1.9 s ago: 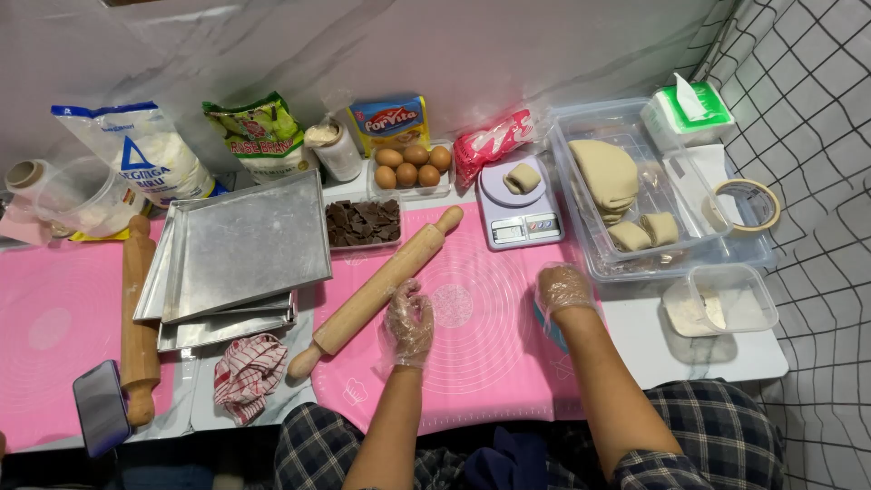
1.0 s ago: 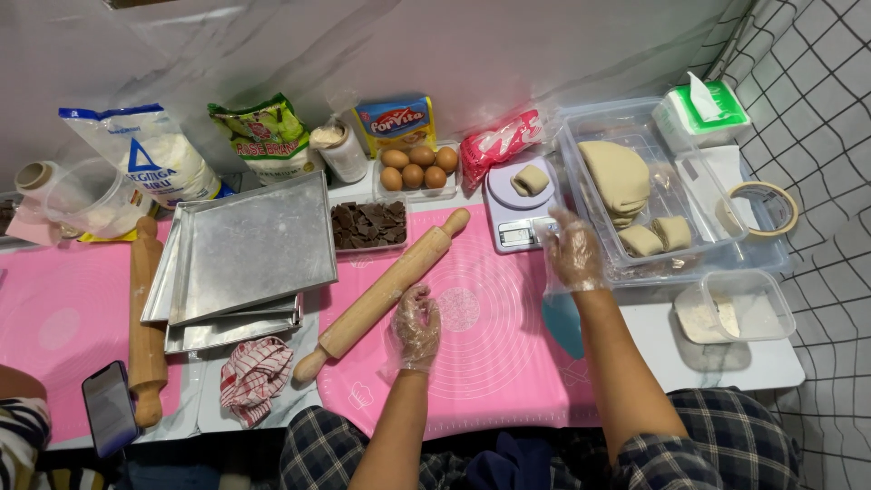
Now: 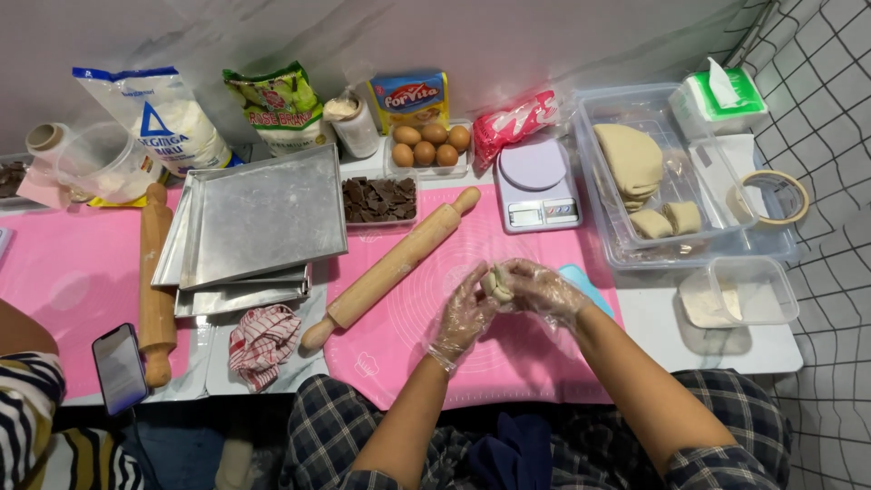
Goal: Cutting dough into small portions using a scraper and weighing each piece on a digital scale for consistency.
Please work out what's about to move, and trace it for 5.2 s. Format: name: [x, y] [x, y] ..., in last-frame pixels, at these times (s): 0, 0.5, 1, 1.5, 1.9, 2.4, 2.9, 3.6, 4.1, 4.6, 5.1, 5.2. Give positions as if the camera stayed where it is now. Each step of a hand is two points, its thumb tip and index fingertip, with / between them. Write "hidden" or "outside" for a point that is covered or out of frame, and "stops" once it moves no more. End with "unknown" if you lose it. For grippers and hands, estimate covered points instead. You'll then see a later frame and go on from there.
small rolled dough portion: [498, 284] [503, 304] [499, 309] [495, 294] [492, 300] [496, 297] [479, 281] [487, 289] [549, 254] [705, 212] [715, 203] [715, 203]
left hand: [503, 301]/[483, 261] [495, 305]/[498, 296] [494, 304]/[485, 303] [498, 313]/[488, 278] [502, 319]/[495, 283] [483, 290]/[489, 277] [463, 287]/[458, 266] [475, 293]/[477, 275] [463, 282]/[475, 262] [439, 280]/[437, 270] [535, 334]/[530, 292] [525, 345]/[523, 311]
right hand: [500, 279]/[491, 271] [528, 273]/[520, 268] [502, 322]/[495, 299] [504, 290]/[503, 282] [510, 308]/[500, 300] [493, 311]/[494, 291] [514, 285]/[558, 226] [483, 301]/[486, 273] [547, 257]/[563, 230] [691, 206]/[706, 203] [518, 255]/[562, 222] [513, 258]/[560, 226]

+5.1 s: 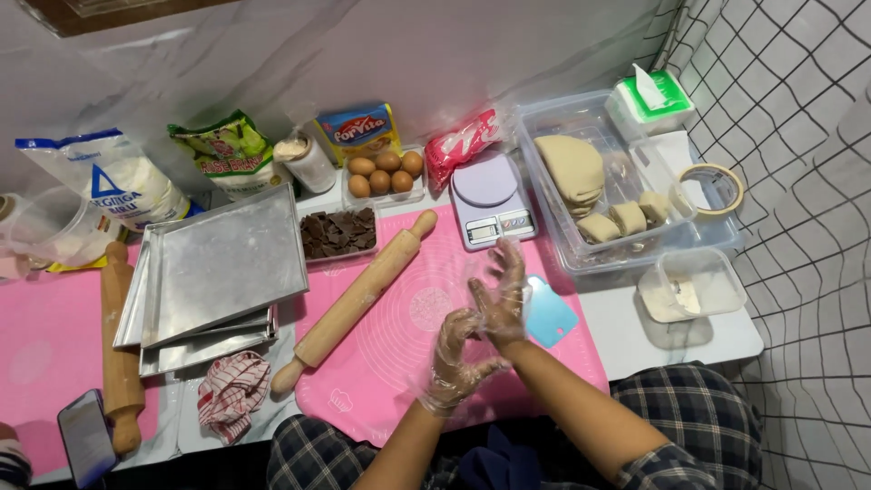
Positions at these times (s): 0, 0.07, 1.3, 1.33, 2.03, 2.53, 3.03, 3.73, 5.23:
large piece of pale dough: [572, 166] [572, 166] [563, 155] [564, 152] [569, 151] [604, 129] [502, 310] [482, 343] [457, 337]
left hand: [496, 352]/[485, 311] [488, 364]/[483, 330] [428, 308]/[421, 293] [427, 308]/[420, 293] [423, 308]/[420, 297] [421, 306]/[419, 293] [426, 305]/[428, 291] [468, 323]/[460, 312] [442, 369]/[456, 335]
right hand: [469, 276]/[508, 239] [465, 280]/[508, 243] [569, 179]/[573, 157] [573, 169]/[577, 152] [584, 169]/[583, 148] [613, 119]/[626, 126] [501, 287]/[497, 270] [480, 313]/[472, 300] [474, 340]/[461, 324]

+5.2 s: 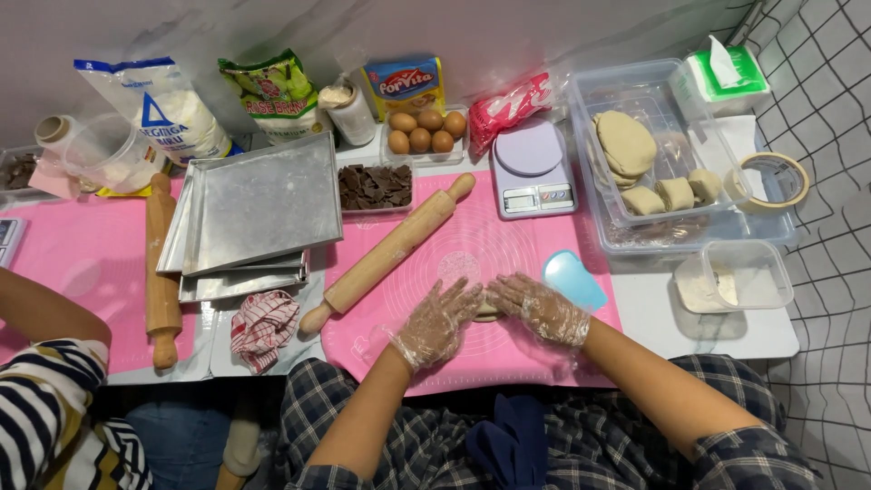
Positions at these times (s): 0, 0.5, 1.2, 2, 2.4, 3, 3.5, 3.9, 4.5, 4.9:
blue plastic dough scraper: [573, 280] [565, 280] [568, 281] [492, 264] [488, 261] [555, 271] [569, 285] stops
large piece of pale dough: [486, 306] [498, 295] [509, 284] [487, 288] stops
tapered dough portion: hidden hidden hidden hidden hidden [517, 272] [515, 272] [519, 269] [535, 150] [537, 148]
left hand: [466, 336]/[484, 304] [505, 316]/[495, 279] [523, 322]/[515, 269] [494, 306]/[493, 294] [495, 304]/[497, 293] [508, 309]/[496, 280] [496, 294]/[485, 269] [471, 273]/[474, 264] stops
right hand: [502, 311]/[490, 294] [555, 298]/[581, 268] [552, 304]/[585, 279] [505, 288]/[512, 262] [500, 271]/[509, 261] [560, 262]/[575, 258] [533, 273]/[536, 251] [518, 276]/[521, 250] [536, 142]/[542, 131] [564, 191]/[559, 182]

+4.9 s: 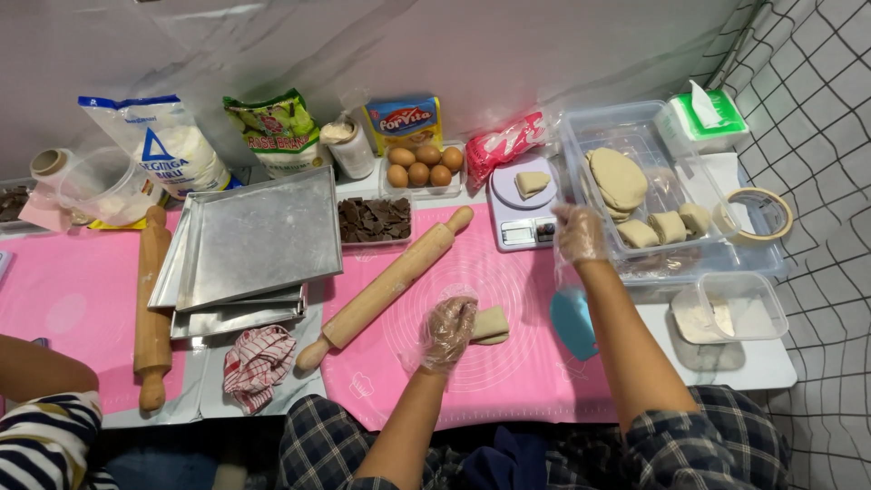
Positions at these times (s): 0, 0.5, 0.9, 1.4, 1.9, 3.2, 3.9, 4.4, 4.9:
blue plastic dough scraper: [573, 321] [573, 321] [573, 321] [563, 309] [568, 321] [563, 316] [503, 299] [499, 299] [495, 301]
large piece of pale dough: [486, 324] [487, 324] [486, 324] [488, 323] [494, 322] [501, 314] [489, 319] [485, 321] [482, 323]
tapered dough portion: [532, 182] [532, 182] [532, 182] [532, 182] [529, 182] [529, 258] stops
left hand: [472, 306]/[476, 302] [474, 308]/[477, 304] [491, 323]/[485, 305] [500, 334]/[490, 305] [496, 328]/[498, 307] [508, 331]/[496, 297] [496, 336]/[492, 312] [493, 342]/[485, 319] [488, 340]/[493, 318]
right hand: [559, 224]/[554, 215] [549, 282]/[559, 264] [549, 285]/[558, 264] [569, 330]/[578, 296] [533, 216]/[537, 196] [544, 340]/[582, 314] [509, 311]/[515, 290] [483, 313]/[483, 280] [494, 277]/[491, 302]

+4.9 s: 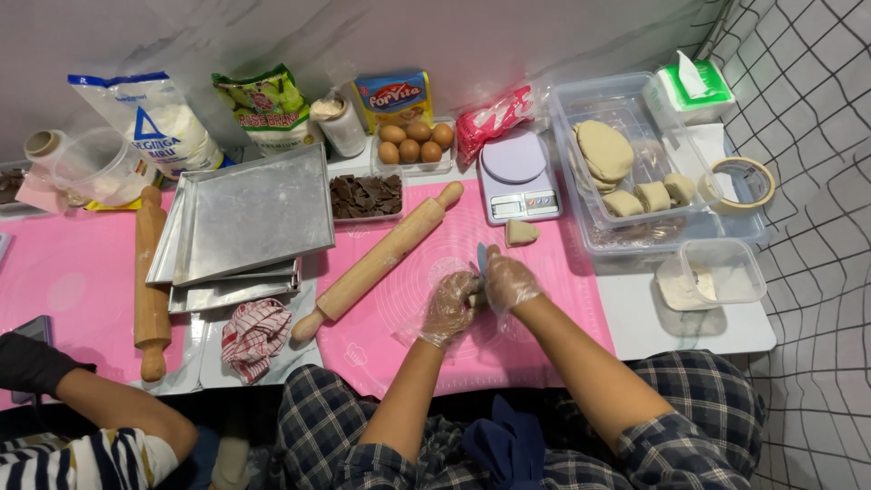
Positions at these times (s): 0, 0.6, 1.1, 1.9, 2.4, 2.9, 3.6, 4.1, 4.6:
blue plastic dough scraper: [482, 261] [571, 270] [571, 270] [571, 270] [571, 270] [571, 270] [571, 270] [571, 270] [555, 272]
large piece of pale dough: [475, 295] [479, 290] [459, 276] [457, 274] [460, 278] [461, 279] [458, 277] [452, 272] [452, 272]
small rolled dough portion: hidden [508, 280] [511, 248] [518, 150] [518, 150] [518, 150] [520, 158] [496, 295] [497, 296]
left hand: [481, 312]/[486, 290] [488, 301]/[480, 269] [468, 287]/[455, 259] [467, 285]/[455, 257] [468, 286]/[461, 262] [468, 286]/[463, 265] [467, 285]/[460, 261] [500, 308]/[490, 272] [505, 301]/[495, 282]
right hand: [484, 245]/[482, 272] [527, 273]/[530, 257] [505, 255]/[518, 233] [537, 160]/[542, 154] [509, 250]/[522, 226] [535, 226]/[535, 206] [509, 176]/[517, 152] [508, 298]/[509, 265] [544, 301]/[585, 271]

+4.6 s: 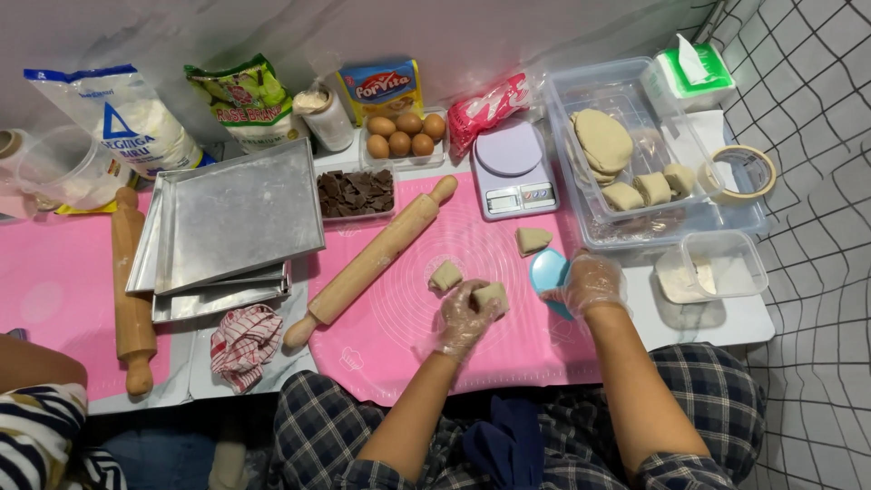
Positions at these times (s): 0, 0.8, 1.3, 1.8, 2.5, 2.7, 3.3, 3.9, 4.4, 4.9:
blue plastic dough scraper: [550, 279] [502, 269] [496, 271] [479, 265] [485, 263] [495, 281] [565, 288] stops
small rolled dough portion: [490, 298] [490, 295] [490, 294] [484, 295] [486, 298] [484, 295] [485, 292] [515, 156] [509, 148] [505, 148]
left hand: [498, 302]/[487, 283] [496, 310]/[492, 282] [492, 313]/[492, 284] [496, 326]/[485, 281] [491, 316]/[487, 281] [488, 312]/[482, 279] [492, 311]/[469, 282] [442, 273]/[429, 259] [445, 273]/[436, 264] [457, 285]/[448, 260]
right hand: [538, 302]/[579, 270] [511, 279]/[517, 267] [506, 281]/[509, 271] [497, 281]/[491, 261] [500, 273]/[502, 255] [506, 293]/[509, 273] [495, 305]/[506, 273] [518, 159]/[530, 146] [533, 151]/[533, 134] [516, 254]/[516, 231]

